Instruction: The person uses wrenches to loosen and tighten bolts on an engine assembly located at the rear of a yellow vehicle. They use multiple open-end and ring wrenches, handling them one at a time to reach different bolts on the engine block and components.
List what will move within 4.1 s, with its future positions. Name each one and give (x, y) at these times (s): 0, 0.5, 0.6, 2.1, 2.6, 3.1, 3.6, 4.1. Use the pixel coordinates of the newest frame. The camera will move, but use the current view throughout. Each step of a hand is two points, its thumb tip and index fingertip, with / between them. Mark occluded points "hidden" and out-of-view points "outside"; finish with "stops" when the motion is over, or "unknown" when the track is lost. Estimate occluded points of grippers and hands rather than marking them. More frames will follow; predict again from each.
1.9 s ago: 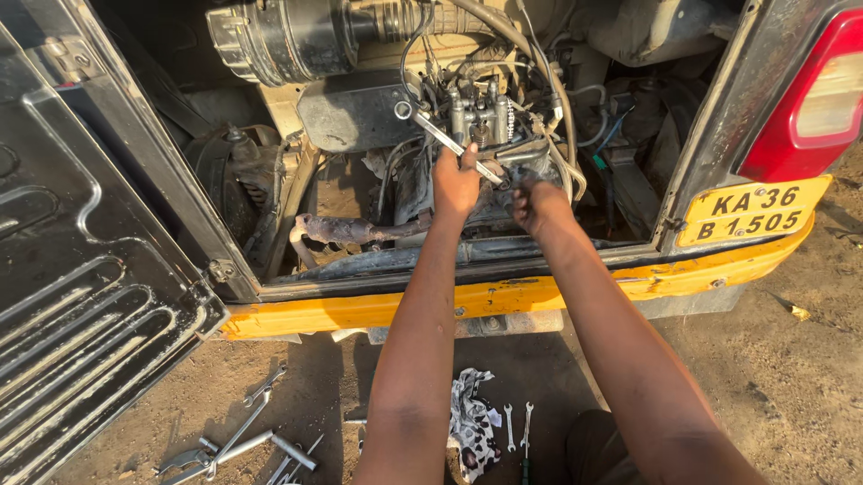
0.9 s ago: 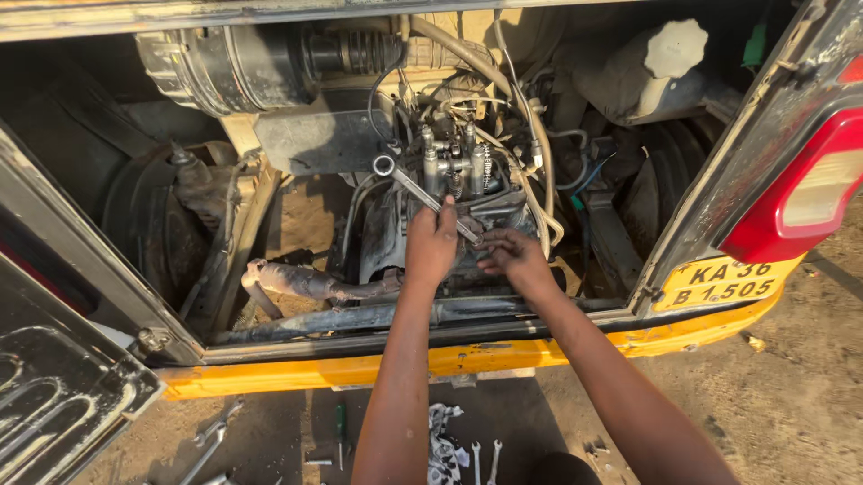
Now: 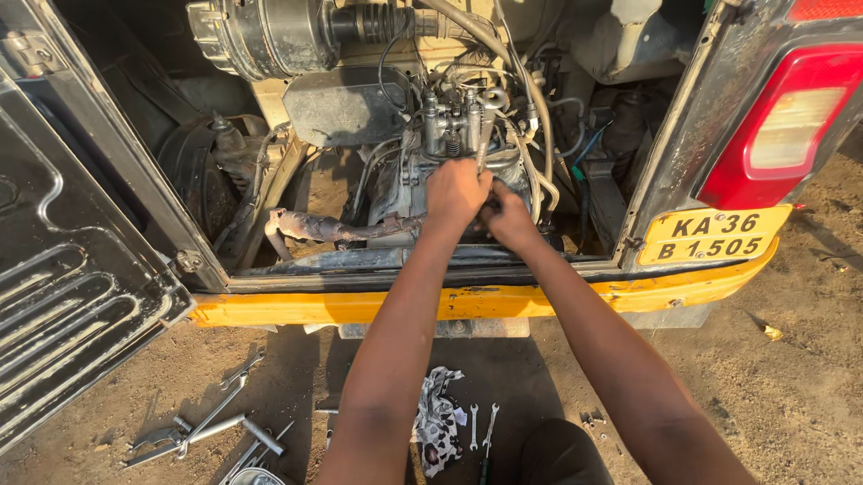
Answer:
long silver ring wrench: (481, 162) (407, 139) (395, 148) (424, 153) (423, 153) (424, 152) (427, 151) (420, 149)
left hand: (488, 170)/(473, 175) (424, 155)/(428, 187) (415, 161)/(421, 192) (437, 168)/(435, 189) stops
right hand: (484, 210)/(480, 189) (479, 186)/(483, 189) (471, 183)/(479, 199) (471, 183)/(483, 197) (473, 178)/(470, 186) (480, 181)/(477, 185) (477, 178)/(480, 191) (475, 188)/(477, 186)

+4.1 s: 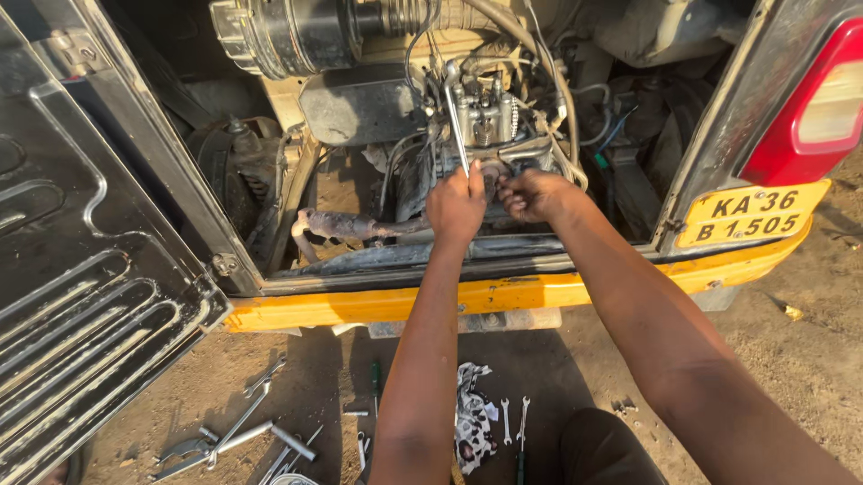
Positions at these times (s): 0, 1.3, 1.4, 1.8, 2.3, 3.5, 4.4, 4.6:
right hand: (505, 185)/(508, 182) (503, 177)/(504, 197) (505, 177)/(501, 188) (504, 174)/(511, 187) (511, 180)/(508, 184) (508, 172)/(500, 185) (555, 209)/(555, 206) (608, 273)/(610, 274)

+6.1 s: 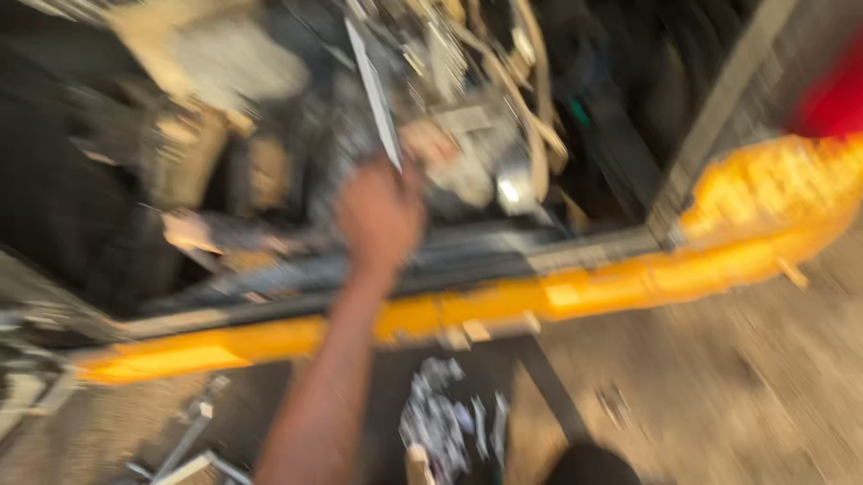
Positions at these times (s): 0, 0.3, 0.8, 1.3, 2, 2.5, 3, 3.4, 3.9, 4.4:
long silver ring wrench: (386, 128) (392, 157) (410, 158) (397, 135) (400, 151) (404, 155) (400, 151) (401, 154) (400, 155) (408, 157)
left hand: (412, 155)/(406, 176) (418, 169)/(414, 194) (427, 176)/(421, 202) (408, 160)/(404, 149) (403, 175)/(402, 162) (415, 173)/(403, 168) (407, 167)/(402, 170) (410, 167)/(404, 165) (410, 168)/(404, 168) (416, 170)/(410, 163)
right hand: (613, 389)/(626, 388) (604, 334)/(615, 334) unknown

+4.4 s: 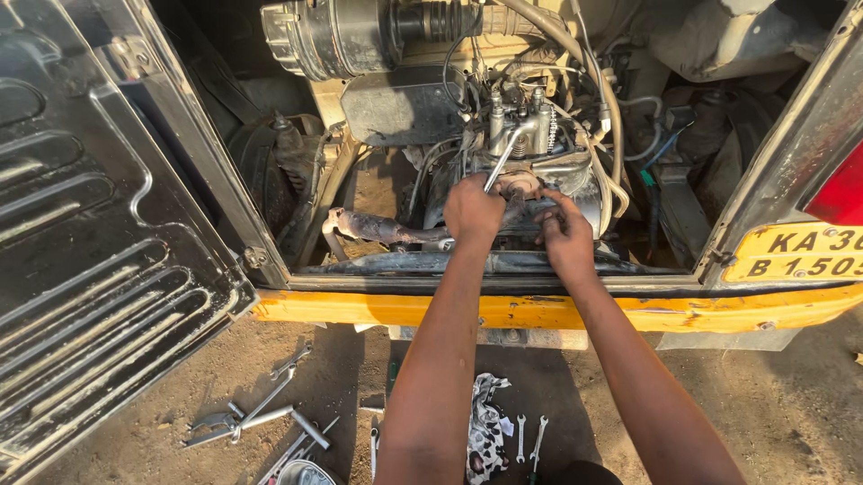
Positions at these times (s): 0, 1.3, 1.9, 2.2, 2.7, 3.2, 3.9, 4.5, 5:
long silver ring wrench: (491, 181) (498, 188) (475, 180) (468, 169) (470, 163) (470, 169) stops
left hand: (496, 190)/(491, 185) (516, 195)/(491, 197) (482, 180)/(468, 178) (487, 178)/(459, 170) (481, 172)/(463, 167) (492, 170)/(462, 174) (493, 175)/(466, 190) (491, 170)/(463, 180) (488, 169)/(459, 179)
right hand: (547, 221)/(543, 192) (547, 204)/(542, 187) (552, 208)/(545, 198) (548, 207)/(545, 195) (547, 193)/(545, 188) (544, 202)/(552, 180) (531, 216)/(549, 185) (504, 195)/(549, 188) (523, 203)/(544, 181)

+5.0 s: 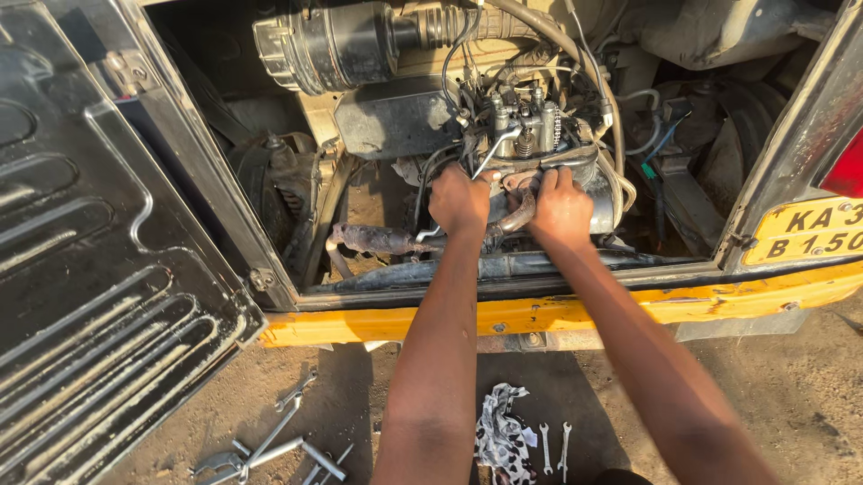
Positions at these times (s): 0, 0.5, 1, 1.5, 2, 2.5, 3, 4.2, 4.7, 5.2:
long silver ring wrench: (472, 179) (472, 181) (475, 178) (473, 181) (470, 181) (472, 177) (469, 149) (614, 147) (614, 159) (602, 183)
left hand: (494, 173)/(466, 185) (493, 174)/(467, 184) (487, 176)/(468, 181) (489, 174)/(466, 184) (492, 175)/(466, 188) (485, 177)/(468, 168) (475, 154)/(468, 169) (479, 192)/(496, 158) (489, 185)/(497, 159) (491, 182)/(499, 158)
right hand: (530, 205)/(550, 182) (531, 220)/(551, 185) (527, 199)/(547, 184) (550, 193)/(555, 178) (528, 191)/(521, 175) (529, 193)/(517, 172) (583, 196)/(567, 182) (617, 172)/(618, 176) (621, 173)/(630, 179) (612, 187)/(618, 191)

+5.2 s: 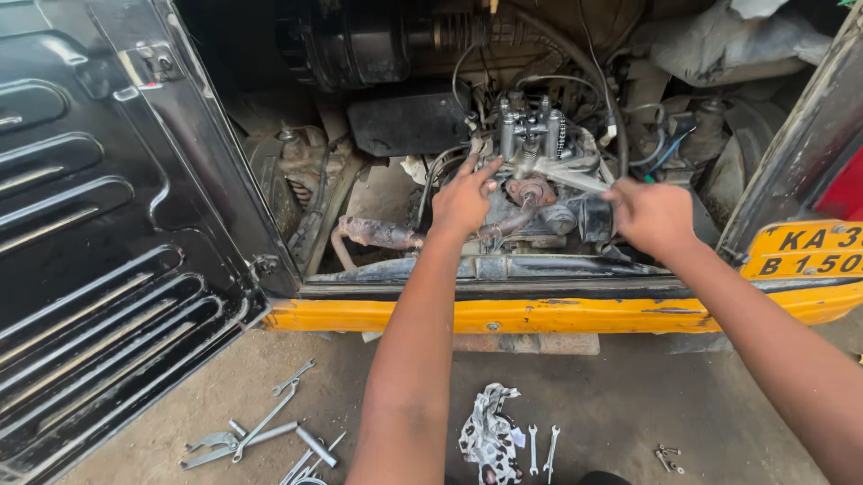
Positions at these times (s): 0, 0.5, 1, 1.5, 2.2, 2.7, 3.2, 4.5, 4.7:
long silver ring wrench: (596, 186) (598, 192) (690, 301) (650, 457) (592, 444) stops
left hand: (492, 181)/(502, 158) (492, 182)/(502, 158) (495, 199)/(507, 186) (492, 199)/(511, 177) (508, 188)/(516, 180) (503, 193)/(511, 185) (506, 193)/(511, 185) (472, 226)/(470, 206) (477, 222)/(474, 207)
right hand: (611, 193)/(616, 197) (608, 199)/(621, 205) (703, 321)/(715, 333) (629, 445)/(630, 440) (557, 212)/(560, 199) (551, 213)/(559, 199) (545, 211)/(552, 199) (540, 209)/(527, 185) (531, 198)/(516, 179)

